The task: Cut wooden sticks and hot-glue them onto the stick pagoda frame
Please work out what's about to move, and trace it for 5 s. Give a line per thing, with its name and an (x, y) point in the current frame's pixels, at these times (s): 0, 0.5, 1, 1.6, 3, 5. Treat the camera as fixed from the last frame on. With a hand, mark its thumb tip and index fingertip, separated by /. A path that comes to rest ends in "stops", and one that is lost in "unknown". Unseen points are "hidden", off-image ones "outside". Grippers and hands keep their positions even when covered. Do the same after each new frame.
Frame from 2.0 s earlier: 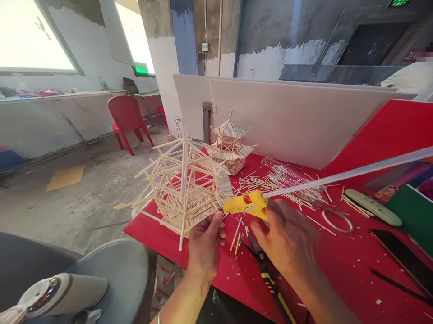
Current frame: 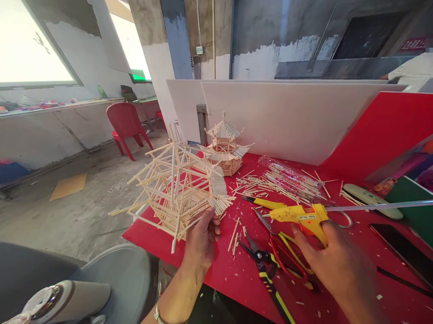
yellow hot glue gun: (304, 217) (346, 243) (353, 252) (353, 252) (353, 252) (349, 248)
short wooden stick: (235, 244) (235, 244) (235, 244) (235, 244) (219, 229) (224, 228)
left hand: (215, 206)/(215, 217) (228, 226)/(229, 237) (233, 240)/(236, 243) (228, 237)/(231, 234) (216, 225)/(212, 227) (232, 242)/(229, 239)
right hand: (296, 228)/(314, 227) (340, 247)/(357, 264) (262, 244)/(255, 242) (291, 245)/(290, 236) (228, 242)/(222, 237) (350, 252)/(353, 244)

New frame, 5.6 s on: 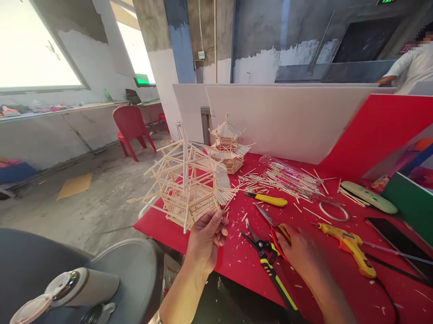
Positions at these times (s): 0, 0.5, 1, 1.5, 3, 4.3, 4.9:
scissors with red and yellow handles: (274, 229) (275, 222) (275, 220) (276, 217) (234, 211) stops
short wooden stick: (224, 215) (224, 210) (225, 209) (241, 224) (219, 205) stops
left hand: (225, 213)/(222, 215) (223, 206)/(221, 212) (222, 204)/(221, 211) (235, 226)/(235, 225) (217, 198)/(217, 204) stops
right hand: (280, 233)/(282, 225) (280, 233)/(279, 215) unknown

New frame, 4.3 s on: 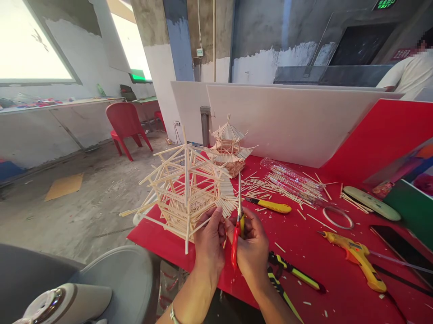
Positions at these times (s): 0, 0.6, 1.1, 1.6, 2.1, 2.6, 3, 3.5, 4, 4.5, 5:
scissors with red and yellow handles: (239, 221) (238, 221) (238, 221) (260, 236) (277, 252) (308, 250) (298, 266) (298, 262) (295, 269) (301, 273) (303, 275)
short wooden stick: (225, 214) (224, 214) (224, 214) (234, 230) (261, 257) (262, 235) (272, 234) (275, 234) (276, 240) (282, 254) (284, 256)
left hand: (223, 207)/(221, 216) (223, 208)/(220, 215) (223, 208)/(221, 215) (226, 235)/(222, 228) (263, 259)/(263, 259) (262, 239)/(256, 238) (276, 237)/(266, 237) (281, 242)/(275, 239) (280, 247)/(278, 272) (285, 258)/(284, 277) (287, 261)/(283, 289)
right hand: (228, 224)/(239, 210) (227, 225)/(239, 210) (227, 224)/(238, 209) (242, 243)/(251, 221) (268, 263)/(259, 233) (292, 261)/(288, 234) (284, 274)/(275, 242) (283, 268)/(273, 244) (293, 276)/(275, 249) (298, 283)/(277, 251) (300, 283)/(280, 253)

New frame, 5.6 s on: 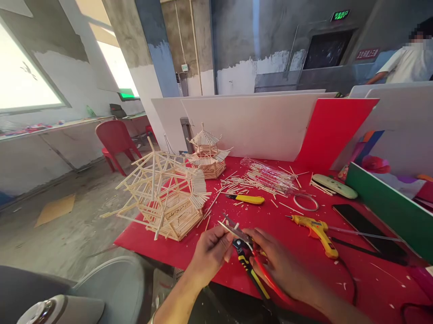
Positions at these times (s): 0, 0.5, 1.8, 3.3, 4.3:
scissors with red and yellow handles: (252, 245) (250, 245) (255, 218) stops
black and yellow cutting pliers: (242, 252) (242, 252) (238, 247) (232, 250) (222, 241)
short wooden stick: (233, 229) (231, 231) (217, 234) (216, 228) (216, 230)
left hand: (235, 232)/(236, 246) (234, 234)/(238, 245) (218, 236)/(221, 241) (216, 232)/(221, 235) (216, 230)/(217, 233)
right hand: (256, 258)/(241, 233) (255, 259)/(240, 233) (253, 297)/(250, 244) (252, 292)/(239, 269) (253, 236)/(253, 222)

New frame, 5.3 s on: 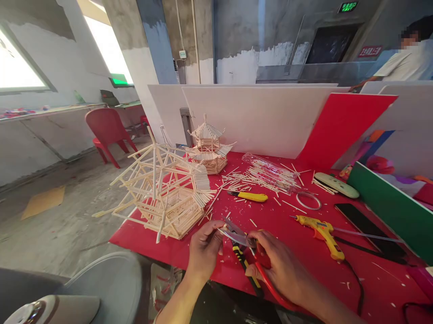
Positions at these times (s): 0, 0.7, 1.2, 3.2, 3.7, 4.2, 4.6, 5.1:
yellow hot glue gun: (321, 229) (321, 229) (321, 229) (321, 229) (331, 225) (342, 221) (264, 204) (218, 185)
scissors with red and yellow handles: (252, 247) (249, 250) (251, 247) (239, 214) (257, 222) stops
short wooden stick: (223, 229) (218, 233) (222, 233) (196, 204) (198, 203) (198, 204) (197, 203) (194, 204)
left hand: (225, 228)/(226, 227) (224, 235)/(228, 241) (224, 234)/(227, 241) (195, 202)/(192, 206) (198, 202)/(192, 206) (198, 202)/(193, 205) (198, 202)/(193, 207) (197, 207)/(192, 207)
right hand: (251, 268)/(248, 240) (244, 260)/(241, 237) (246, 256)/(244, 235) (239, 222)/(236, 214) unknown

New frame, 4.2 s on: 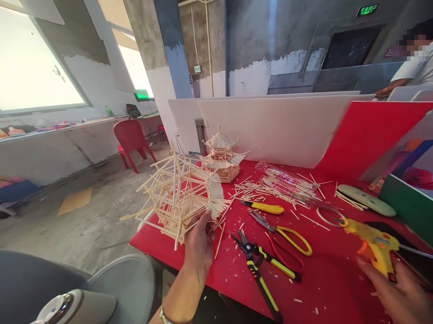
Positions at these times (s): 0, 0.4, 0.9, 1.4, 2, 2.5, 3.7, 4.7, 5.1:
yellow hot glue gun: (373, 240) (280, 216) (232, 194) (226, 195) (225, 195) (224, 195) (232, 206) (327, 224) (327, 228)
left hand: (213, 210)/(207, 212) (213, 210)/(208, 214) (212, 215)/(207, 214) (211, 219)/(206, 215) (211, 220)/(206, 217) (210, 221)/(206, 217) (210, 219)/(206, 216) (212, 213)/(209, 215) (211, 212)/(208, 215)
right hand: (358, 258)/(365, 260) (282, 235)/(282, 229) (238, 205)/(242, 197) (235, 205)/(235, 196) (236, 206)/(235, 198) (235, 206)/(236, 197) (244, 215)/(247, 206) (321, 231)/(336, 241) unknown

